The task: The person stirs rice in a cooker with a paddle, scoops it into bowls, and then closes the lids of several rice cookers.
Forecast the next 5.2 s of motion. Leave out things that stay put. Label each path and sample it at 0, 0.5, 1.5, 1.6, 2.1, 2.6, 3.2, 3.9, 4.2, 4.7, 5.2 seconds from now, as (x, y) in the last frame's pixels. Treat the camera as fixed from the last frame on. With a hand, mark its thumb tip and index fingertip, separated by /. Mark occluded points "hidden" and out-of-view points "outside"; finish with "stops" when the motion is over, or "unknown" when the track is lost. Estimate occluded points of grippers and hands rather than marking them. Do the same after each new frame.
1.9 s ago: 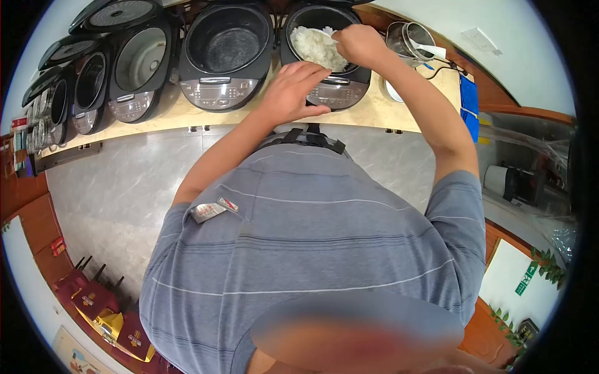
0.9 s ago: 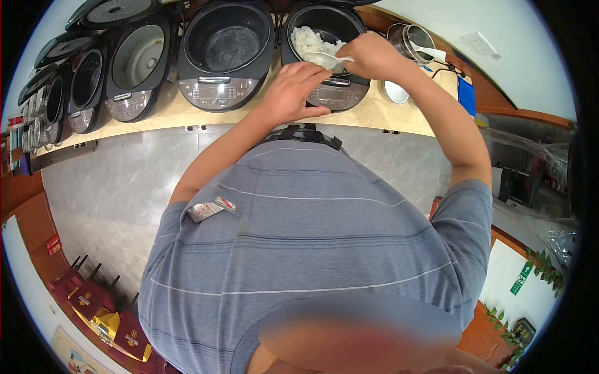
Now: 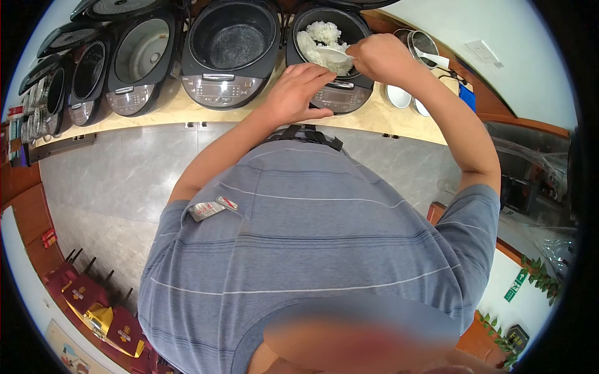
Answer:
white plastic rice paddle: (341, 56) (335, 44) (325, 52) (338, 61) (338, 33) (339, 57) (347, 38) (337, 27) (330, 53) (340, 53) (339, 64)
right hand: (360, 63)/(361, 59) (352, 49)/(349, 43) (343, 60)/(345, 58) (354, 65)/(356, 62) (350, 40)/(349, 35) (357, 60)/(355, 56) (361, 45)/(357, 37) (350, 35)/(347, 30) (348, 56)/(345, 53) (356, 55)/(354, 51) (355, 66)/(352, 60)

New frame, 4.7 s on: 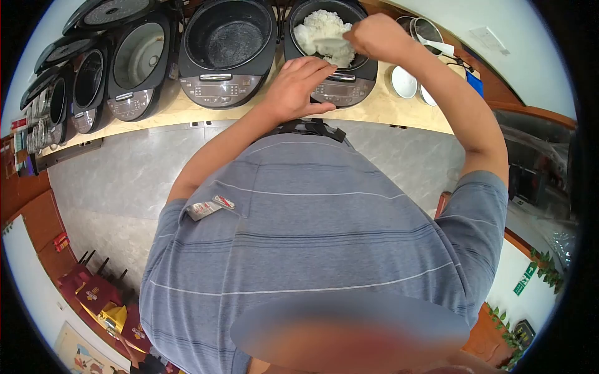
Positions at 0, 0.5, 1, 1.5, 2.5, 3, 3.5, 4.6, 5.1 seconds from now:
white plastic rice paddle: (340, 45) (339, 55) (345, 52) (347, 40) (355, 46) (345, 48) (330, 50) (341, 59) (335, 24)
right hand: (357, 46)/(354, 42) (356, 57)/(352, 52) (362, 55)/(356, 47) (361, 43)/(359, 37) (367, 47)/(367, 43) (357, 47)/(353, 49) (346, 55)/(339, 46) (358, 56)/(351, 47) (352, 31)/(347, 24)

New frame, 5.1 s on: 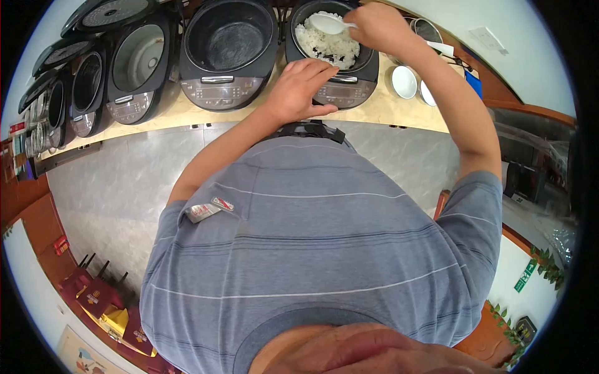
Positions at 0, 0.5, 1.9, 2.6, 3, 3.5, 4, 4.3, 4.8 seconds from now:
white plastic rice paddle: (337, 25) (350, 35) (352, 30) (341, 53) (352, 34) (345, 38) (351, 40) (364, 45) (356, 33)
right hand: (354, 32)/(349, 25) (367, 40)/(368, 36) (368, 39)/(365, 32) (359, 53)/(362, 51) (372, 37)/(369, 34) (360, 39)/(355, 38) (366, 39)/(361, 37) (380, 47)/(372, 44) (371, 34)/(367, 31)

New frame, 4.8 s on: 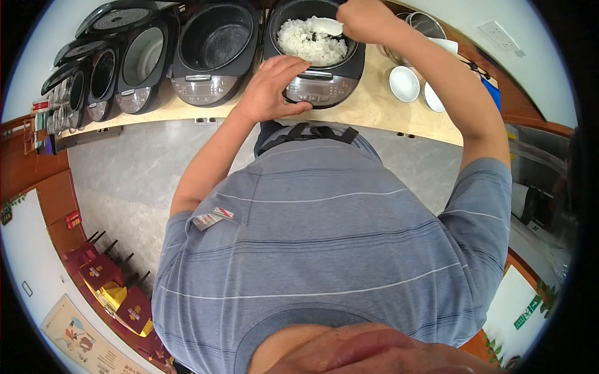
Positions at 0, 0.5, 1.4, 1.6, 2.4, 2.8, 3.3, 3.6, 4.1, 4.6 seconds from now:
white plastic rice paddle: (335, 28) (336, 38) (323, 57) (334, 36) (330, 45) (317, 39) (307, 44) (327, 11) (321, 40) (318, 30)
right hand: (351, 28)/(349, 26) (353, 39)/(357, 44) (340, 50)/(341, 46) (346, 34)/(343, 29) (349, 43)/(349, 40) (331, 37)/(332, 35) (329, 47)/(332, 45) (343, 17)/(347, 14) (346, 40)/(348, 39) (335, 32)/(335, 29)

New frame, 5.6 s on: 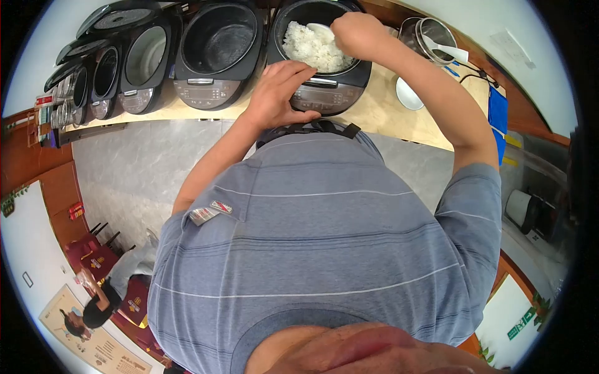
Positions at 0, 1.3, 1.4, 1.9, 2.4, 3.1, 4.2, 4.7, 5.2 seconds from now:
white plastic rice paddle: (328, 36) (331, 17) (325, 24) (328, 32) (323, 46) (325, 44) (332, 32) (338, 27) (320, 48)
right hand: (346, 37)/(347, 35) (346, 19)/(346, 14) (338, 25)/(340, 20) (344, 36)/(346, 32) (344, 46)/(345, 42) (349, 57)/(352, 55) (348, 35)/(348, 32) (353, 29)/(350, 25) (342, 56)/(343, 51)

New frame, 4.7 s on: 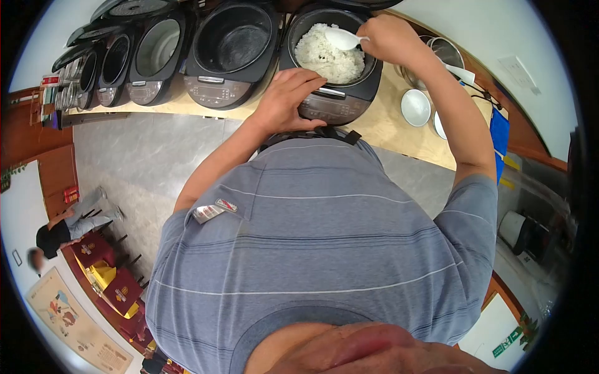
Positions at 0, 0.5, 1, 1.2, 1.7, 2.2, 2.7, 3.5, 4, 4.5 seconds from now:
white plastic rice paddle: (352, 39) (333, 59) (343, 69) (340, 56) (347, 68) (357, 67) (342, 50) (341, 45) (345, 78) (339, 48)
right hand: (366, 43)/(363, 39) (353, 69)/(354, 64) (362, 66)/(360, 61) (361, 57)/(359, 52) (363, 63)/(357, 55) (374, 62)/(368, 55) (359, 54)/(353, 44) (357, 54)/(361, 53) (359, 75)/(359, 70) (356, 56)/(355, 49)

